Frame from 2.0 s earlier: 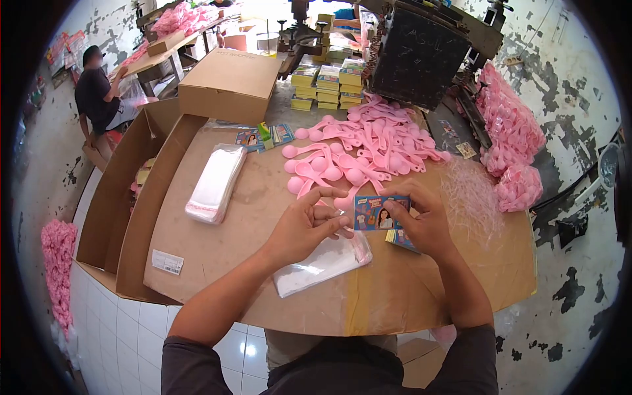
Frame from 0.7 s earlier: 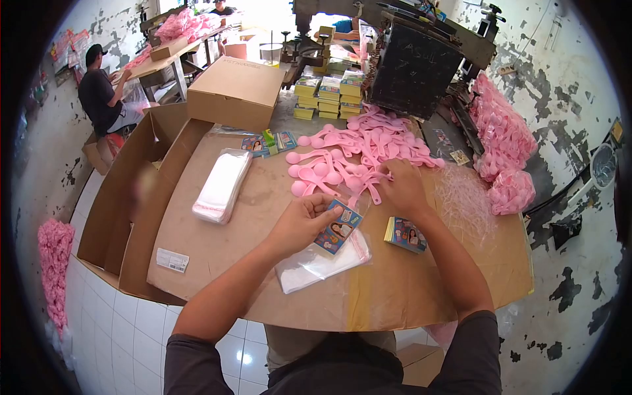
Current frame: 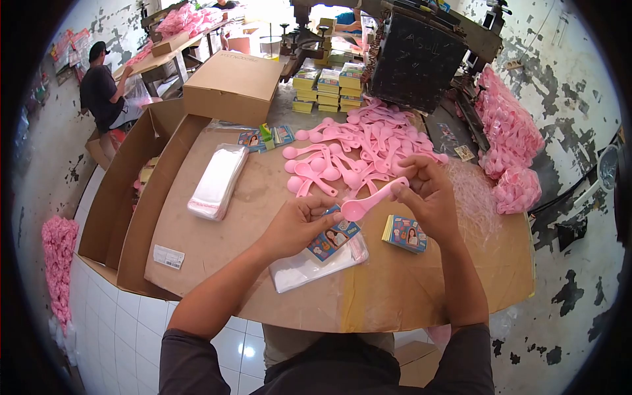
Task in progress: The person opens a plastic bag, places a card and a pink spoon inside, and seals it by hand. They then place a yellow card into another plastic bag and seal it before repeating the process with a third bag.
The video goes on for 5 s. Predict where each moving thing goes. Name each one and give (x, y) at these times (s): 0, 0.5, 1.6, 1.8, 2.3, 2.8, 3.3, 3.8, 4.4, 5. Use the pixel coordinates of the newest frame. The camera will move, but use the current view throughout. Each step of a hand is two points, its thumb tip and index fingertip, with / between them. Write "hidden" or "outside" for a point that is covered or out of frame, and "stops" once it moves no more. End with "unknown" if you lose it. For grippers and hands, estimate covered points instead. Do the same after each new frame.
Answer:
blue picture card with yellow back: (333, 235) (340, 248) (342, 249) (341, 255) (340, 248) (341, 240) (356, 238) (359, 240) (362, 244) (355, 236)
clear plastic bag: (331, 237) (336, 248) (341, 244) (340, 252) (340, 244) (341, 238) (356, 236) (359, 238) (362, 243) (355, 235)
pink plastic spoon: (373, 200) (336, 248) (326, 266) (330, 251) (339, 219) (337, 257) hidden hidden hidden hidden
left hand: (340, 216)/(345, 208) (345, 232)/(356, 215) (345, 219)/(356, 205) (342, 230)/(349, 213) (345, 225)/(351, 202) (342, 211)/(350, 195) (345, 217)/(352, 207) (342, 216)/(346, 212) (343, 222)/(348, 215) (337, 218)/(341, 205)
right hand: (400, 183)/(394, 174) (363, 221)/(356, 219) (366, 203)/(367, 192) (350, 221)/(351, 207) (428, 190)/(428, 189) (440, 205)/(441, 187) (373, 214)/(367, 205) (378, 218)/(371, 213) (381, 226)/(375, 223) (369, 235)/(362, 223)

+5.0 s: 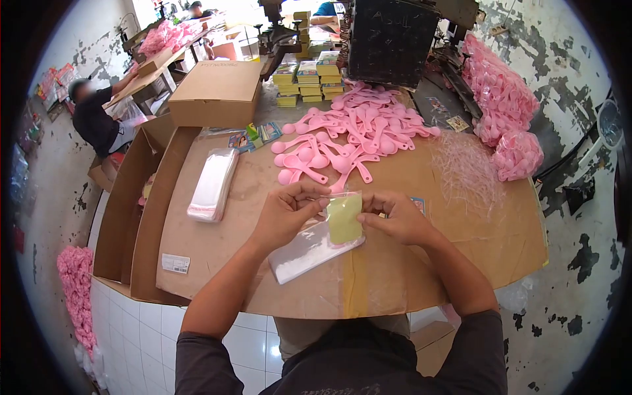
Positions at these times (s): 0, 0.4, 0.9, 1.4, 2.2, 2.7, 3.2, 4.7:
blue picture card with yellow back: (345, 219) (346, 207) (145, 143) hidden hidden hidden hidden hidden
clear plastic bag: (345, 218) (346, 206) (145, 141) hidden hidden hidden hidden hidden
blue picture card with yellow back: (415, 206) (415, 206) (415, 206) (404, 208) (374, 203) (373, 197) (357, 227) (324, 218)
clear plastic bag: hidden hidden (314, 246) (318, 246) (319, 224) (321, 236) (331, 241) (326, 219)
left hand: (324, 203)/(327, 191) (332, 212)/(333, 204) (166, 151)/(172, 137) (327, 225)/(321, 216) (326, 204)/(324, 180) (337, 215)/(335, 189) (345, 229)/(345, 194) (327, 201)/(330, 189)
right hand: (359, 217)/(350, 206) (365, 205)/(356, 194) (412, 186)/(409, 168) (415, 200)/(416, 193) (383, 199)/(380, 188) (385, 193)/(383, 180) (364, 221)/(352, 204) (379, 163)/(380, 152)

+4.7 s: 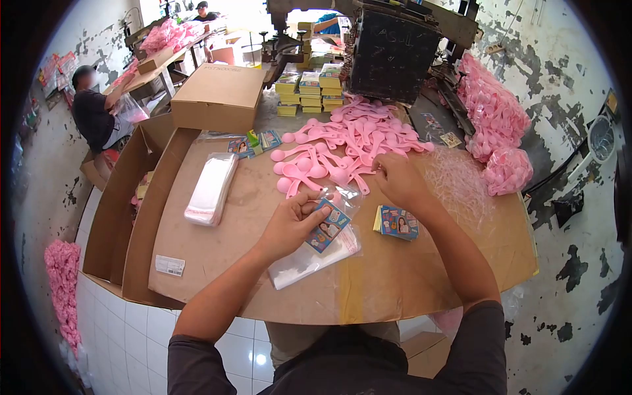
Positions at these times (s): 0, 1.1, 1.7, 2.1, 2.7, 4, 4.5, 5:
blue picture card with yellow back: (326, 225) (331, 238) (337, 245) (334, 255) (346, 247) (348, 247) (352, 237) (354, 239)
clear plastic bag: (325, 227) (325, 243) (335, 244) (331, 254) (345, 241) (348, 245) (352, 239) (353, 241)
pink plastic spoon: (365, 171) (364, 202) (340, 237) (330, 261) hidden (344, 270) (345, 259) (345, 265)
left hand: (328, 209)/(329, 198) (339, 222)/(344, 212) (341, 228)/(352, 217) (336, 234)/(351, 221) (340, 228)/(345, 202) (339, 219)/(343, 199) (338, 219)/(342, 208) (333, 218)/(342, 211)
right hand: (377, 175)/(377, 165) (379, 183)/(373, 177) (377, 205)/(340, 192) (356, 234)/(344, 225) (357, 206)/(355, 196) (427, 194)/(423, 181) (365, 218)/(359, 208) (374, 215)/(365, 212)

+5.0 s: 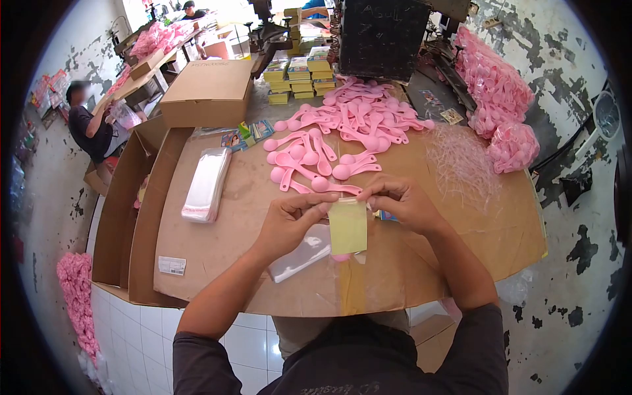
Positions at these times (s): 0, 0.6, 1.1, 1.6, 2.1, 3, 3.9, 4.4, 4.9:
blue picture card with yellow back: (348, 228) (347, 222) (337, 204) (131, 192) hidden hidden hidden hidden hidden
clear plastic bag: (348, 230) (347, 226) (337, 210) (130, 191) hidden hidden hidden hidden hidden
pink plastic spoon: (342, 256) (341, 251) (338, 238) hidden hidden hidden hidden hidden hidden
blue picture card with yellow back: (388, 215) (388, 215) (388, 215) (397, 208) (401, 202) (374, 198) (339, 212) (319, 232) (314, 228)
clear plastic bag: hidden hidden (303, 251) (303, 251) (316, 247) (312, 239) (325, 225) (316, 235) (310, 231)
left hand: (325, 207)/(335, 198) (325, 205)/(335, 196) (320, 212)/(321, 196) (299, 193)/(295, 173) (329, 231)/(322, 214) (332, 215)/(332, 198) (332, 211)/(329, 184) (332, 216)/(334, 192) (325, 205)/(328, 192)
right hand: (369, 201)/(360, 198) (361, 219)/(351, 199) (374, 190)/(363, 167) (410, 195)/(407, 182) (411, 195)/(412, 187) (384, 188)/(381, 176) (362, 211)/(360, 191) (353, 215)/(348, 205) (381, 162)/(378, 155)

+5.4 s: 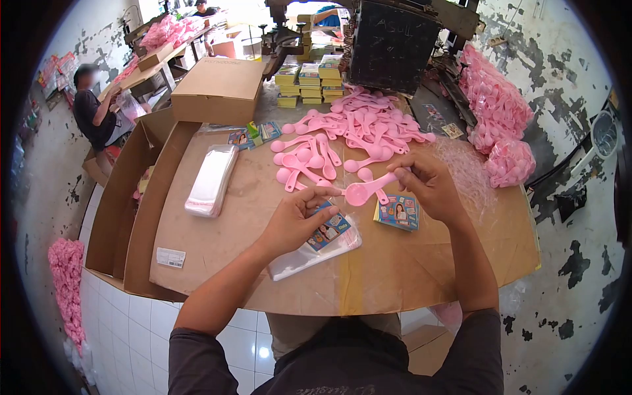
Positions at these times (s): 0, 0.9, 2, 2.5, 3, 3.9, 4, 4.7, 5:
blue picture card with yellow back: (326, 226) (327, 231) (334, 242) (338, 230) (339, 252) (333, 247) (334, 245) (350, 235) (352, 235)
clear plastic bag: (323, 229) (322, 236) (329, 241) (334, 229) (336, 244) (331, 241) (333, 239) (351, 231) (353, 232)
pink plastic spoon: (372, 188) (376, 179) (330, 238) (343, 224) (343, 226) hidden hidden (349, 213) hidden
left hand: (335, 211)/(339, 196) (339, 214)/(344, 200) (340, 215)/(349, 203) (330, 220)/(342, 192) (346, 223)/(350, 197) (341, 218)/(343, 195) (340, 216)/(342, 197) (341, 213)/(347, 203) (336, 214)/(345, 204)
right hand: (398, 172)/(391, 169) (398, 161)/(406, 153) (373, 189)/(364, 175) (363, 204)/(361, 198) (360, 196)/(358, 182) (463, 161)/(458, 156) (482, 170)/(480, 157) (366, 213)/(360, 204) (368, 211)/(361, 206)

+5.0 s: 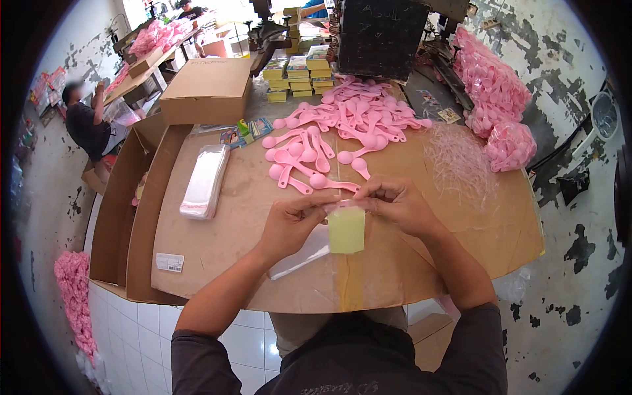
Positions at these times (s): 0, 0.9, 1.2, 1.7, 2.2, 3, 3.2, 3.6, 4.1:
blue picture card with yellow back: (347, 230) (346, 228) (338, 222) (250, 216) (95, 179) hidden hidden hidden hidden
clear plastic bag: (347, 227) (347, 226) (338, 220) (249, 213) (94, 178) hidden hidden hidden hidden
blue picture card with yellow back: (368, 215) (368, 215) (368, 215) (368, 215) (368, 215) (398, 201) (403, 196) (344, 239) (371, 201)
clear plastic bag: hidden hidden hidden (326, 255) (326, 255) (323, 240) (321, 235) (312, 238) (324, 197)
left hand: (328, 209)/(338, 198) (331, 208)/(336, 194) (325, 214)/(328, 193) (235, 207)/(232, 189) (90, 178)/(81, 171) (322, 223)/(316, 209) (321, 218)/(317, 212) (320, 217)/(317, 215) (321, 194)/(318, 175)
right hand: (362, 204)/(355, 199) (363, 221)/(352, 195) (380, 218)/(376, 197) (408, 393)/(456, 363) outside/(504, 371) (405, 192)/(405, 186) (413, 185)/(412, 180) (355, 236)/(352, 229) (376, 196)/(375, 190)

